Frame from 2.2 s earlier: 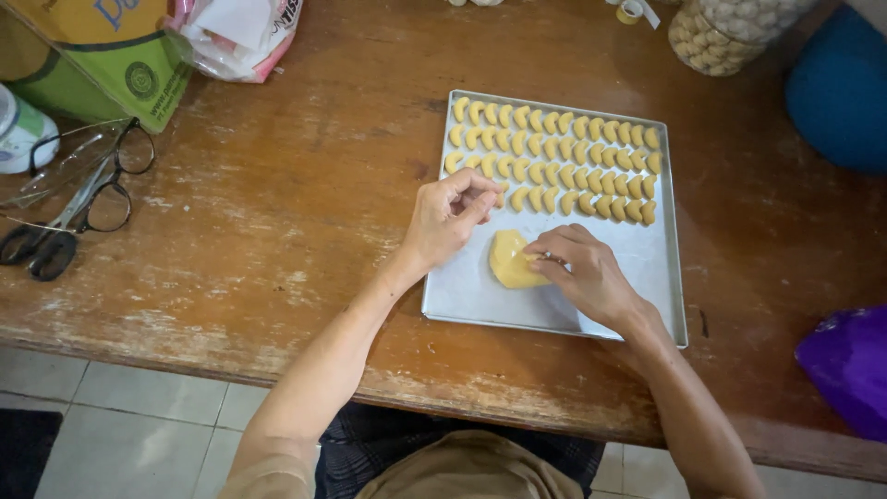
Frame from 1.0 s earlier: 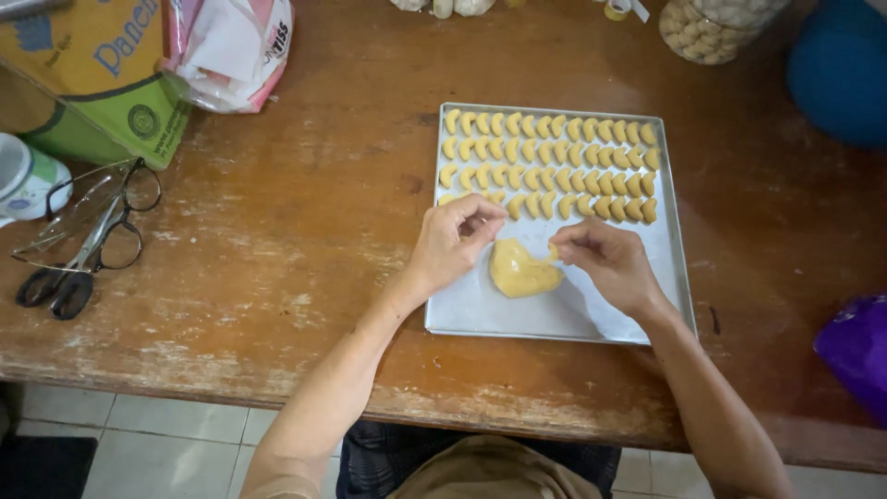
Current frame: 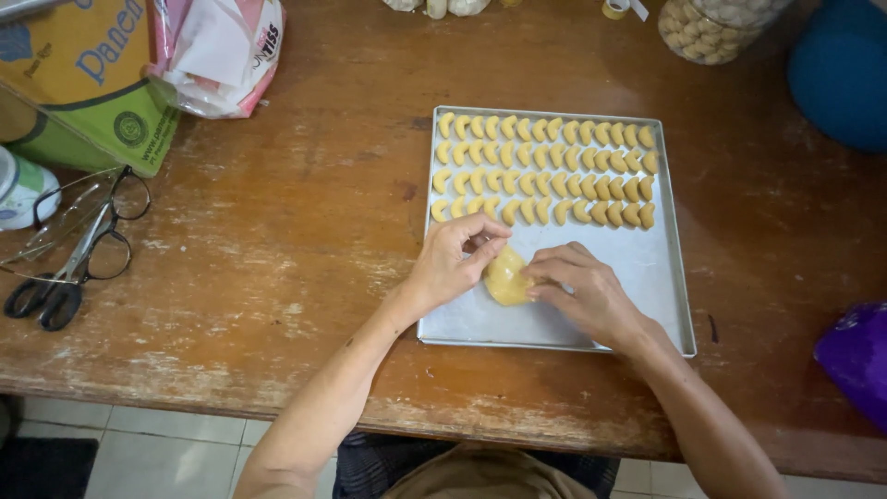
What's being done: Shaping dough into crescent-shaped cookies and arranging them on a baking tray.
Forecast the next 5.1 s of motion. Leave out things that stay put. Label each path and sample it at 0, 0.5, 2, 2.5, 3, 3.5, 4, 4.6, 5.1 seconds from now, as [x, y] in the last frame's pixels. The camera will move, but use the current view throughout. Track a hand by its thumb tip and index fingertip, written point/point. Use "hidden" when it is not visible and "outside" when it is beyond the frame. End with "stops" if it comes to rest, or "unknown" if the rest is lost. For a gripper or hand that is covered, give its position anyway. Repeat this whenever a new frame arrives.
left hand: [503, 240]/[511, 234] [505, 239]/[511, 234] [508, 242]/[515, 241] [510, 247]/[518, 245] [514, 255]/[520, 254] [531, 266]/[537, 248] [522, 260]/[528, 254] stops
right hand: [528, 290]/[526, 276] [543, 278]/[536, 272] [536, 277]/[529, 269] [541, 274]/[538, 264] [542, 269]/[537, 257] [538, 268]/[531, 249] [535, 268]/[531, 250] [531, 271]/[531, 258] [531, 272]/[528, 262]

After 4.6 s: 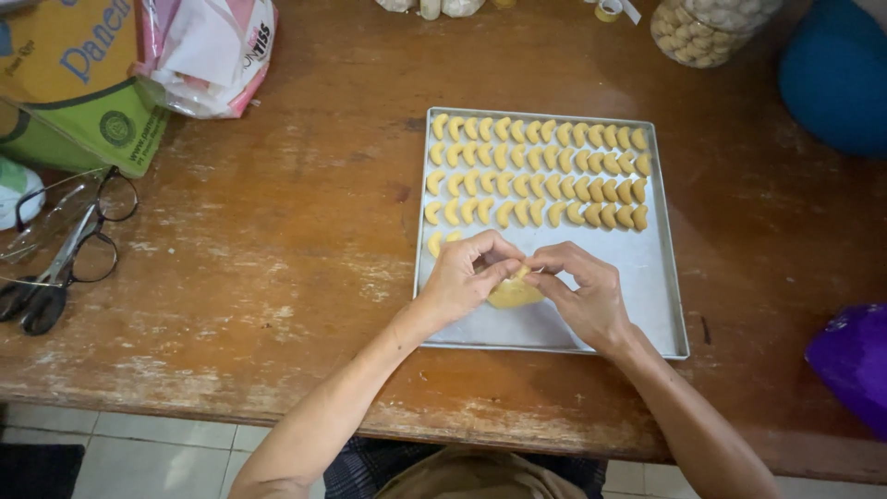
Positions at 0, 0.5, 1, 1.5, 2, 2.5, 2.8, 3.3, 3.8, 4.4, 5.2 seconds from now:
small yellow dough piece (crescent cookie): [521, 272] [521, 273] [522, 272] [530, 265] [514, 255] [514, 263] [514, 261] [513, 261] [534, 259] [519, 257] [523, 256]
left hand: [520, 264]/[522, 260] [520, 267]/[522, 262] [521, 265]/[525, 260] [527, 267]/[526, 259] [512, 259]/[521, 241] [518, 267]/[523, 250] [519, 264]/[523, 250] [520, 266]/[524, 248] [532, 260]/[541, 238] [527, 255]/[524, 229] [529, 257]/[533, 246]
right hand: [525, 275]/[525, 262] [525, 276]/[522, 266] [526, 273]/[526, 265] [534, 268]/[533, 256] [533, 284]/[531, 264] [539, 275]/[534, 275] [537, 276]/[532, 276] [538, 275]/[532, 276] [546, 257]/[548, 246] [520, 262]/[522, 241] [530, 260]/[530, 255]

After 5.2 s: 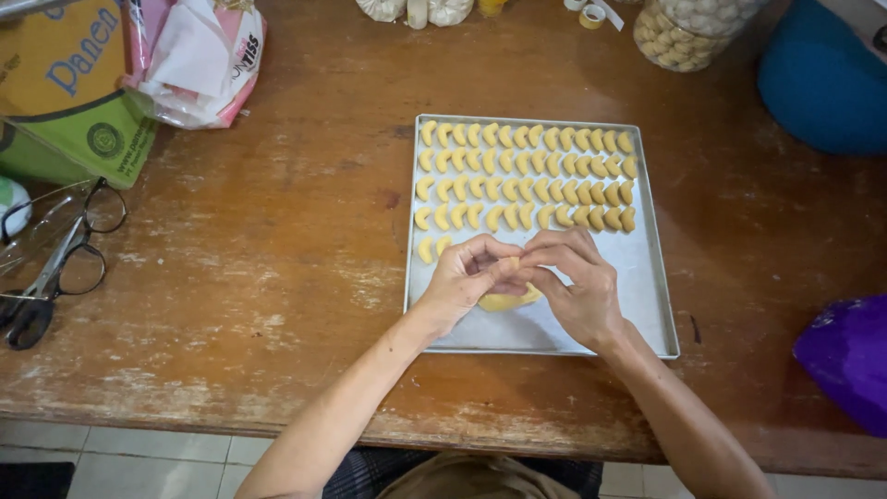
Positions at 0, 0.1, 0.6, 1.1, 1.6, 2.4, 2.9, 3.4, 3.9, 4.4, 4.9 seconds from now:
small yellow dough piece (crescent cookie): [513, 262] [513, 262] [502, 251] [527, 262] [502, 269] [462, 281] hidden hidden hidden hidden [452, 285]
left hand: [519, 264]/[523, 252] [519, 263]/[522, 251] [504, 252]/[514, 232] [509, 243]/[541, 249] [451, 205]/[524, 199] [413, 194]/[482, 178] [444, 212]/[511, 205] [426, 205]/[495, 191] [427, 204]/[494, 192] [433, 208]/[497, 199] [417, 205]/[484, 191]
right hand: [520, 266]/[520, 262] [518, 268]/[520, 263] [513, 287]/[517, 285] [524, 272]/[528, 254] [489, 318]/[477, 246] [477, 359]/[459, 287] [472, 330]/[467, 255] [476, 367]/[458, 297] [472, 348]/[457, 278] [472, 333]/[464, 272] [470, 374]/[448, 291]

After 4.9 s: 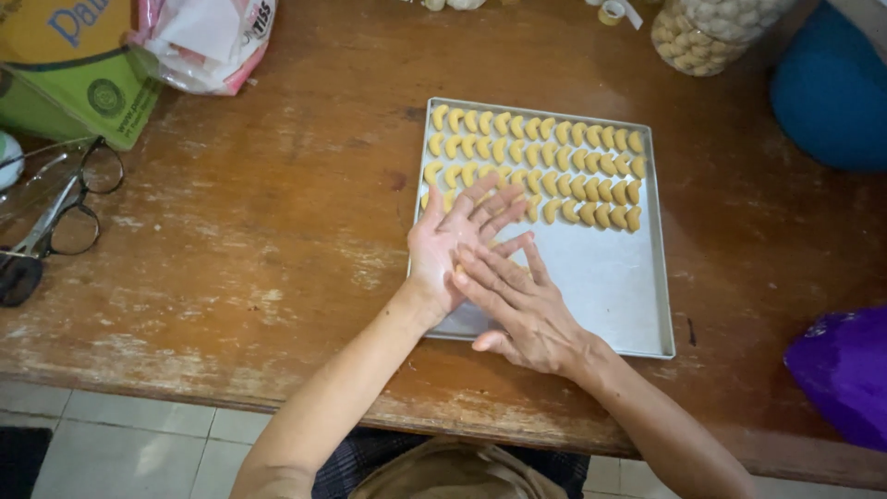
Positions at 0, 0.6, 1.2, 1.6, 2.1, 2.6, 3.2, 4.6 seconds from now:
small yellow dough piece (crescent cookie): [457, 268] [465, 267] [472, 266] [522, 230] [526, 234] [494, 214] [463, 232] [463, 232]
left hand: [427, 184]/[495, 175] [452, 193]/[523, 187] [447, 193]/[511, 186] [520, 228]/[524, 215] [520, 231]/[522, 211] [436, 169]/[445, 161] [424, 167]/[436, 162] [484, 210]/[493, 195]
right hand: [470, 356]/[454, 273] [472, 337]/[463, 246] [466, 271]/[469, 252] [515, 243]/[521, 227] [517, 239]/[522, 225] [493, 218]/[498, 199] [459, 237]/[456, 215] [482, 282]/[482, 247]

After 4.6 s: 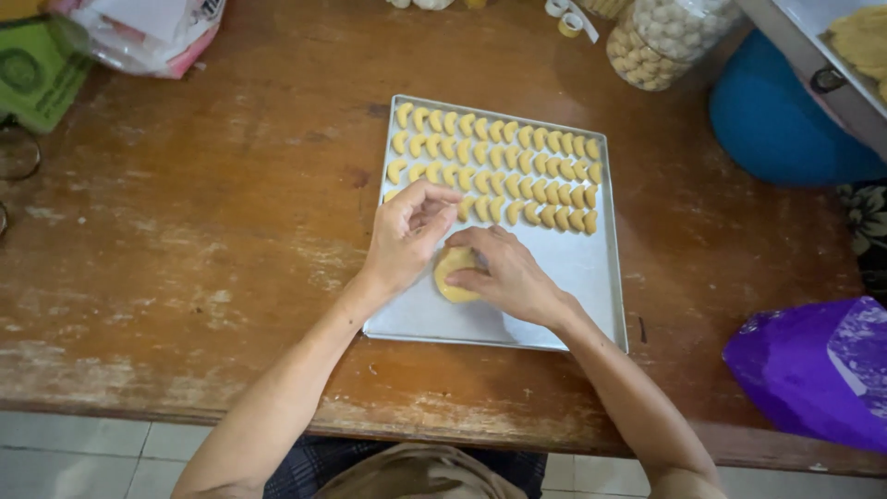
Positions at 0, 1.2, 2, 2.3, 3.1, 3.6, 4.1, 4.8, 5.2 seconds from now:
large lump of yellow dough: [459, 274] [437, 284] [450, 301] [463, 307] [471, 307] [466, 305] stops
left hand: [453, 210]/[461, 194] [442, 227]/[455, 220] [453, 243]/[460, 233] [476, 296]/[471, 271] [475, 318]/[469, 307] [479, 283]/[475, 282] [467, 227]/[472, 226] [454, 233]/[464, 227] [455, 236]/[467, 233]
right hand: [448, 284]/[449, 248] [449, 282]/[446, 258] [464, 307]/[458, 285] [467, 298]/[457, 287] [507, 271]/[505, 267] [521, 257]/[518, 250] [474, 273]/[471, 268] [478, 302]/[469, 298] [471, 302]/[464, 293]

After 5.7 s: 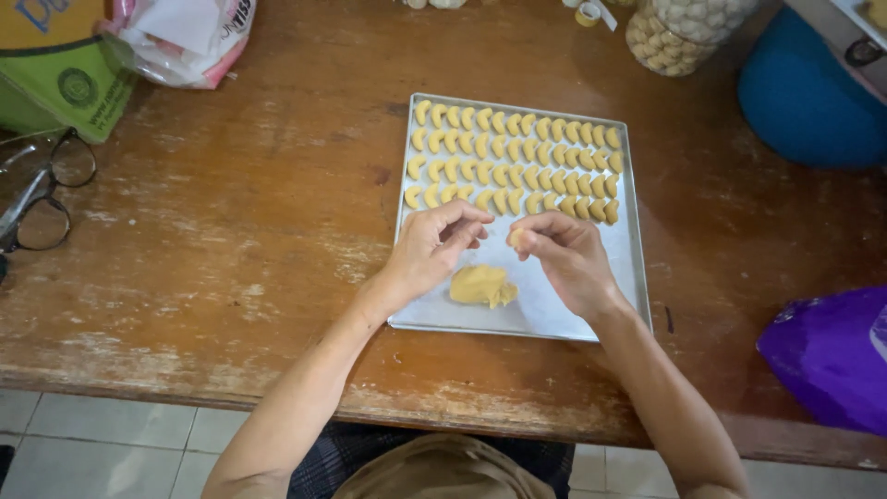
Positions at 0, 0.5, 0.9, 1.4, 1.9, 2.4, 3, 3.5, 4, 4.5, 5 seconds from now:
small yellow dough piece (crescent cookie): [517, 238] [507, 216] [512, 224] hidden hidden hidden hidden [459, 199] [492, 183] [483, 206] [463, 224]
left hand: [481, 226]/[494, 219] [505, 216]/[502, 204] [508, 223]/[507, 221] [427, 161]/[483, 149] [404, 154]/[476, 138] [412, 161]/[489, 145] [428, 144]/[495, 137] [426, 132]/[485, 128] [487, 172]/[490, 180] [446, 144]/[460, 145] [433, 136]/[447, 132]
right hand: [516, 237]/[511, 229] [510, 233]/[518, 183] [503, 235]/[517, 188] [446, 299]/[444, 231] [454, 323]/[434, 239] [459, 312]/[446, 223] [464, 277]/[448, 192] [463, 214]/[464, 171] [491, 186]/[496, 165] [486, 205]/[482, 194] [467, 223]/[465, 218]

